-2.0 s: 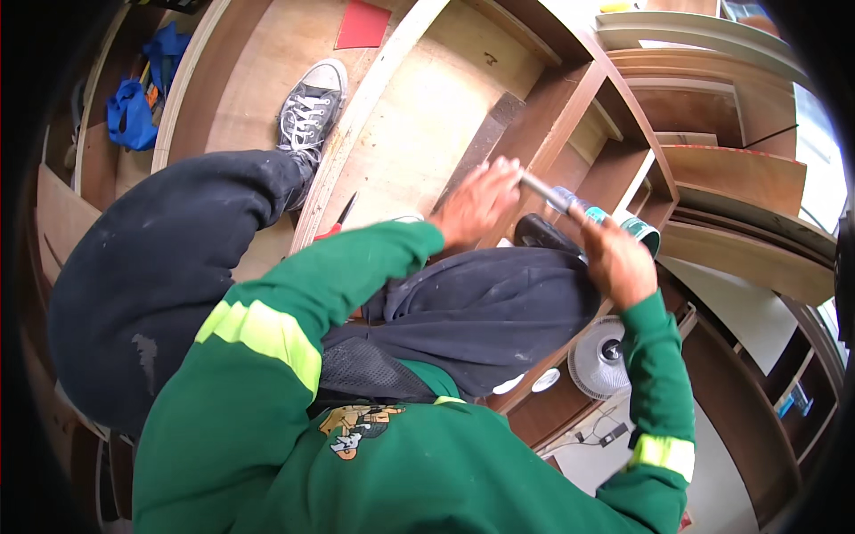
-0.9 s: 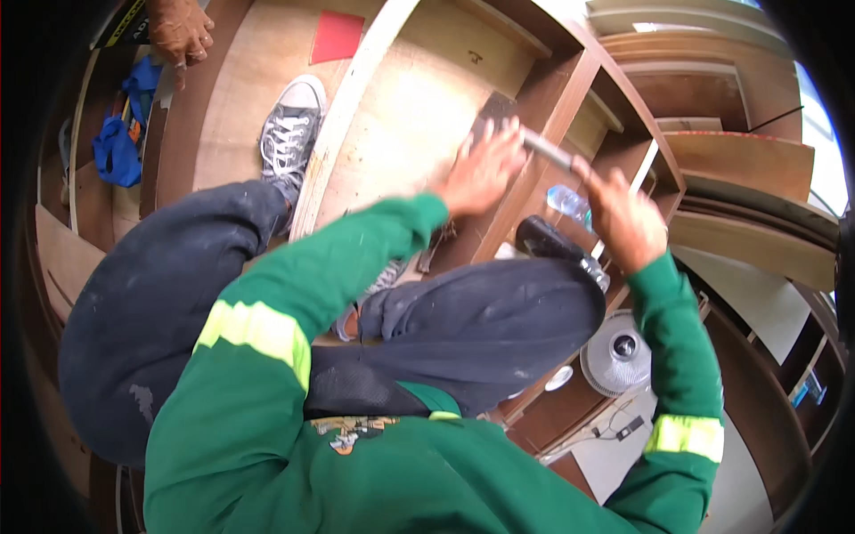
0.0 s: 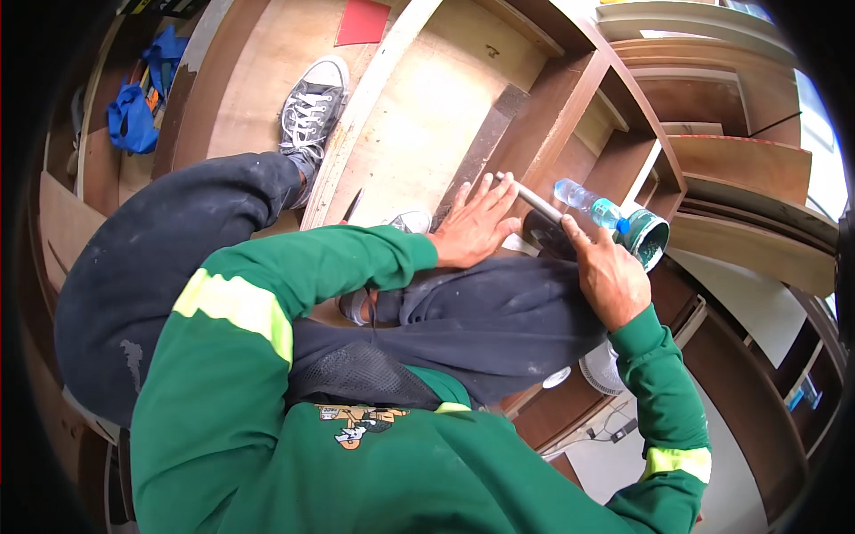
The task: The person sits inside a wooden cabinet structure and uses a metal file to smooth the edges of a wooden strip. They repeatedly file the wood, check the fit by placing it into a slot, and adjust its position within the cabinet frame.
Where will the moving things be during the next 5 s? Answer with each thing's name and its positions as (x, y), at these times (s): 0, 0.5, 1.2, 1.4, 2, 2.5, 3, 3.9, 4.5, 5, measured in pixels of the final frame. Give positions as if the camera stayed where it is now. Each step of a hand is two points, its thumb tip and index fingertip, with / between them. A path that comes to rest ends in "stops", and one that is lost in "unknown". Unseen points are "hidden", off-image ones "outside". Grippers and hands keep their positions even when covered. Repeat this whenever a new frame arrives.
metal file with pale handle: (549, 211) (543, 220) (541, 161) (524, 234) (521, 227) (529, 210) (527, 213) (633, 124) (637, 238) (623, 210)
left hand: (518, 213)/(512, 174) (506, 219)/(504, 186) (513, 165)/(507, 137) (501, 228)/(497, 193) (491, 229)/(488, 193) (494, 211)/(495, 175) (495, 216)/(494, 180) (557, 125)/(531, 86) (519, 168)/(493, 140) (561, 74)/(540, 59)
right hand: (592, 242)/(573, 210) (575, 259)/(560, 222) (568, 203)/(557, 174) (557, 272)/(544, 235) (552, 268)/(537, 234) (554, 253)/(543, 218) (557, 253)/(545, 218) (638, 163)/(643, 138) (608, 263)/(611, 240) (603, 251)/(608, 222)

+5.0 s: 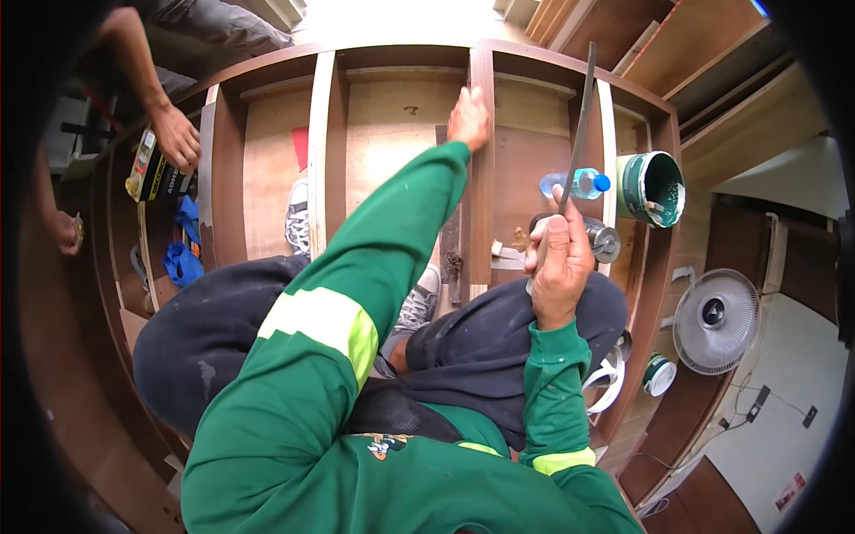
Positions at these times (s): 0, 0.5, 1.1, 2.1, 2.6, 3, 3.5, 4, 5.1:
metal file with pale handle: (570, 174) (609, 185) (595, 191) (546, 285) (506, 268) (529, 208) (519, 136) (509, 128) (518, 122)
left hand: (496, 96)/(481, 93) (465, 45)/(466, 64) (485, 137)/(485, 132) (509, 138)/(499, 123) (488, 205)/(478, 184) (487, 152)/(477, 135) (497, 85)/(532, 81) (478, 82)/(519, 81) (487, 83)/(523, 93)
right hand: (569, 224)/(569, 195) (593, 221)/(582, 198) (583, 209)/(573, 190) (531, 297)/(530, 280) (498, 286)/(500, 272) (520, 233)/(519, 221) (509, 160)/(521, 141) (504, 151)/(515, 137) (505, 150)/(524, 128)

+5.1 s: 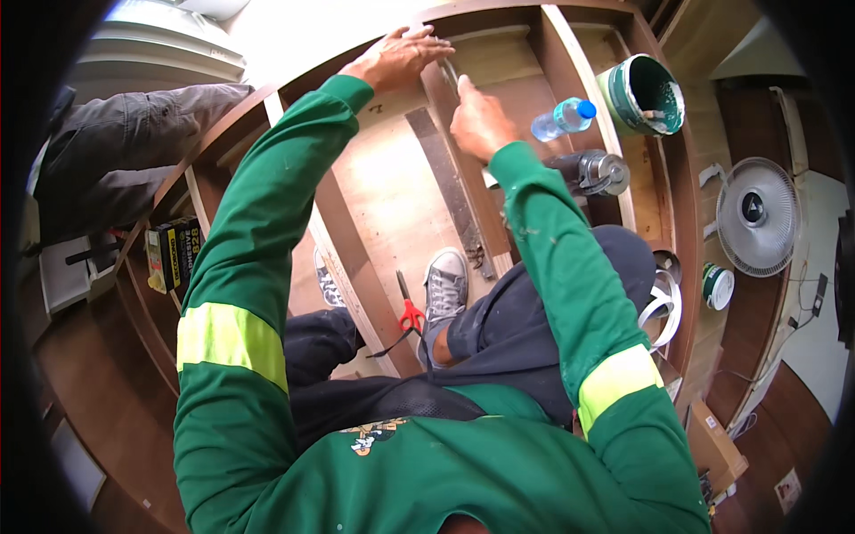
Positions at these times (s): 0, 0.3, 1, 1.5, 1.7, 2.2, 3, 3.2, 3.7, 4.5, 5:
metal file with pale handle: (457, 83) (455, 101) (463, 122) (469, 130) (474, 143) (478, 152) (493, 176) (500, 174) (510, 214) (526, 231) (515, 253)
left hand: (409, 60)/(450, 50) (414, 76)/(449, 70) (436, 102)/(453, 100) (440, 103)/(469, 97) (438, 117)/(478, 108) (448, 134)/(473, 128) (468, 128)/(438, 114) (471, 125)/(444, 112) unknown
right hand: (457, 116)/(467, 85) (460, 144)/(467, 106) (473, 167)/(479, 127) (482, 165)/(481, 128) (484, 188)/(486, 149) (487, 191)/(490, 157) (499, 213)/(501, 175) (505, 204)/(506, 166) (513, 241)/(513, 209) (524, 260)/(524, 230) (516, 288)/(522, 257)

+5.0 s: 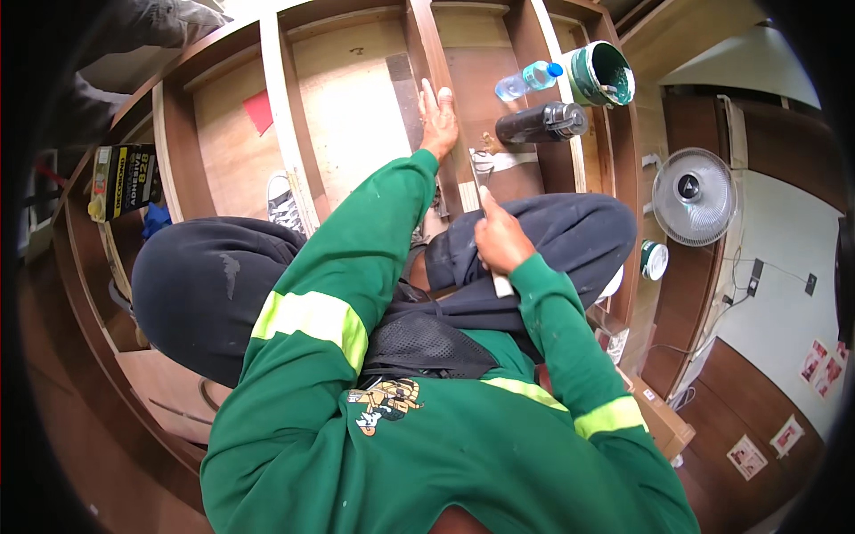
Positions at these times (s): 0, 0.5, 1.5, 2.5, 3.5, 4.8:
metal file with pale handle: (480, 191) (473, 154) (483, 180) (478, 146) (467, 111) (481, 42)
left hand: (448, 89)/(424, 82) (448, 79)/(426, 73) (447, 50)/(427, 43) (446, 54)/(430, 44) (441, 57)/(425, 46) (438, 62)/(421, 52)
right hand: (480, 222)/(484, 197) (474, 184)/(477, 160) (479, 215)/(490, 192) (482, 173)/(484, 143) (472, 140)/(475, 110) (473, 48)/(468, 53)

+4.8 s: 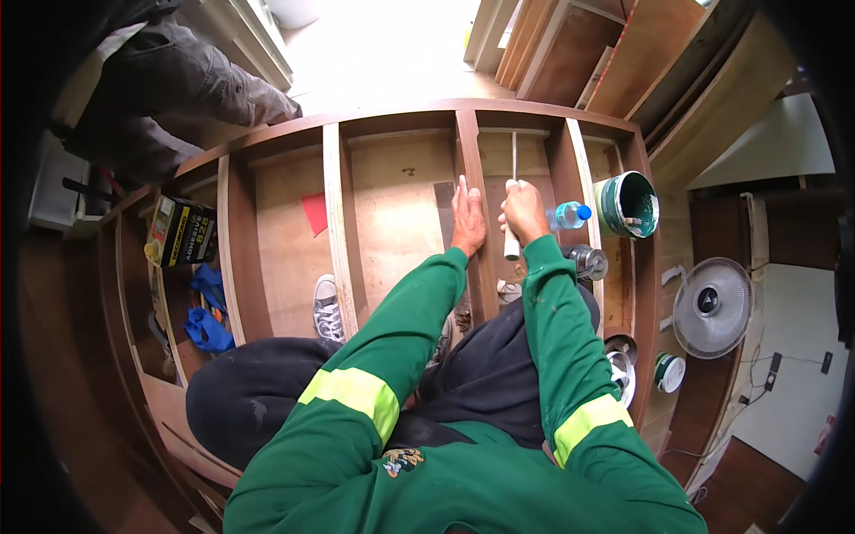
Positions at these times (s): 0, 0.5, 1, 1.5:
metal file with pale handle: (514, 176) (505, 172) (501, 159) (475, 189)
left hand: (475, 192)/(461, 177) (470, 163)/(457, 141) (469, 136)/(456, 128) (480, 188)/(486, 201)
right hand: (507, 184)/(502, 186) (505, 185)/(508, 188) (506, 174)/(504, 179) (469, 202)/(464, 191)

